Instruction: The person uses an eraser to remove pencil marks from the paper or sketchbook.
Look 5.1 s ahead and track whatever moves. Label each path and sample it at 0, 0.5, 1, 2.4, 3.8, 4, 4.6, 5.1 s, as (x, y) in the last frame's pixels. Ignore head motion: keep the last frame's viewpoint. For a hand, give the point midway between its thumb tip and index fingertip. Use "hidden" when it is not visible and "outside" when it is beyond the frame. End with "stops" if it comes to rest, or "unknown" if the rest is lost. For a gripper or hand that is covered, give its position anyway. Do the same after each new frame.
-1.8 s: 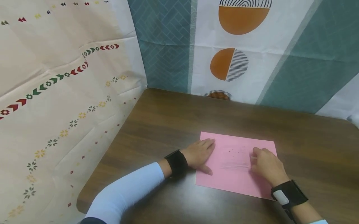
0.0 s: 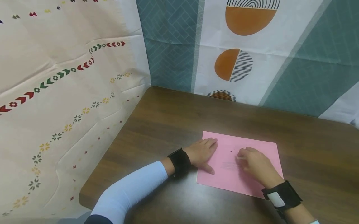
small white eraser: (238, 158) (215, 157) (252, 163) (252, 163) (253, 163) (253, 163) (253, 165) (254, 167)
right hand: (239, 162) (214, 162) (250, 166) (251, 168) (252, 167) (252, 167) (252, 169) (253, 171)

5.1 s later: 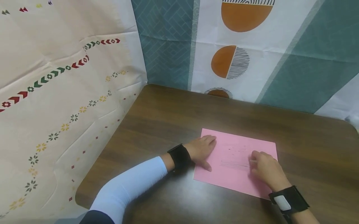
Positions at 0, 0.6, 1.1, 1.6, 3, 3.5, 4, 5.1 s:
small white eraser: (251, 161) (237, 158) (215, 158) (247, 160) (245, 160) (219, 160) (254, 161) (252, 166)
right hand: (251, 165) (237, 162) (215, 161) (247, 164) (243, 164) (219, 163) (253, 164) (252, 171)

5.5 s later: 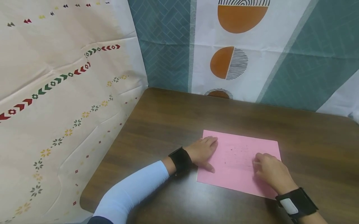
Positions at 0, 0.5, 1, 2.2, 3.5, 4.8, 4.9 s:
small white eraser: (255, 162) (218, 164) (248, 162) (257, 163) (254, 164) (237, 165) (225, 168)
right hand: (254, 168) (218, 165) (246, 166) (255, 167) (252, 167) (236, 168) (225, 169)

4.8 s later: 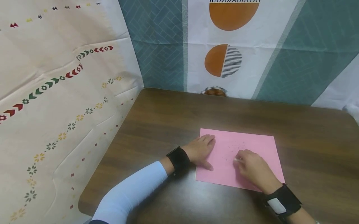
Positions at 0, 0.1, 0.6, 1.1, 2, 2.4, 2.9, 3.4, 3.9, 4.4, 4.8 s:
small white eraser: (236, 160) (224, 163) (216, 163) (254, 161) (253, 161) (251, 160) (221, 162) (230, 161) (257, 164) (257, 165) (253, 159)
right hand: (235, 162) (223, 165) (215, 165) (250, 164) (252, 164) (249, 163) (220, 163) (231, 165) (256, 169) (256, 169) (250, 161)

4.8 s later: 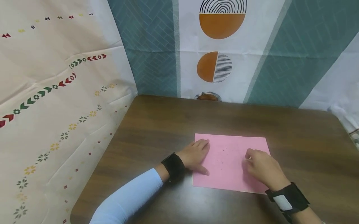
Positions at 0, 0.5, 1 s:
small white eraser: (246, 160) (213, 152) (245, 146)
right hand: (243, 163) (213, 153) (242, 148)

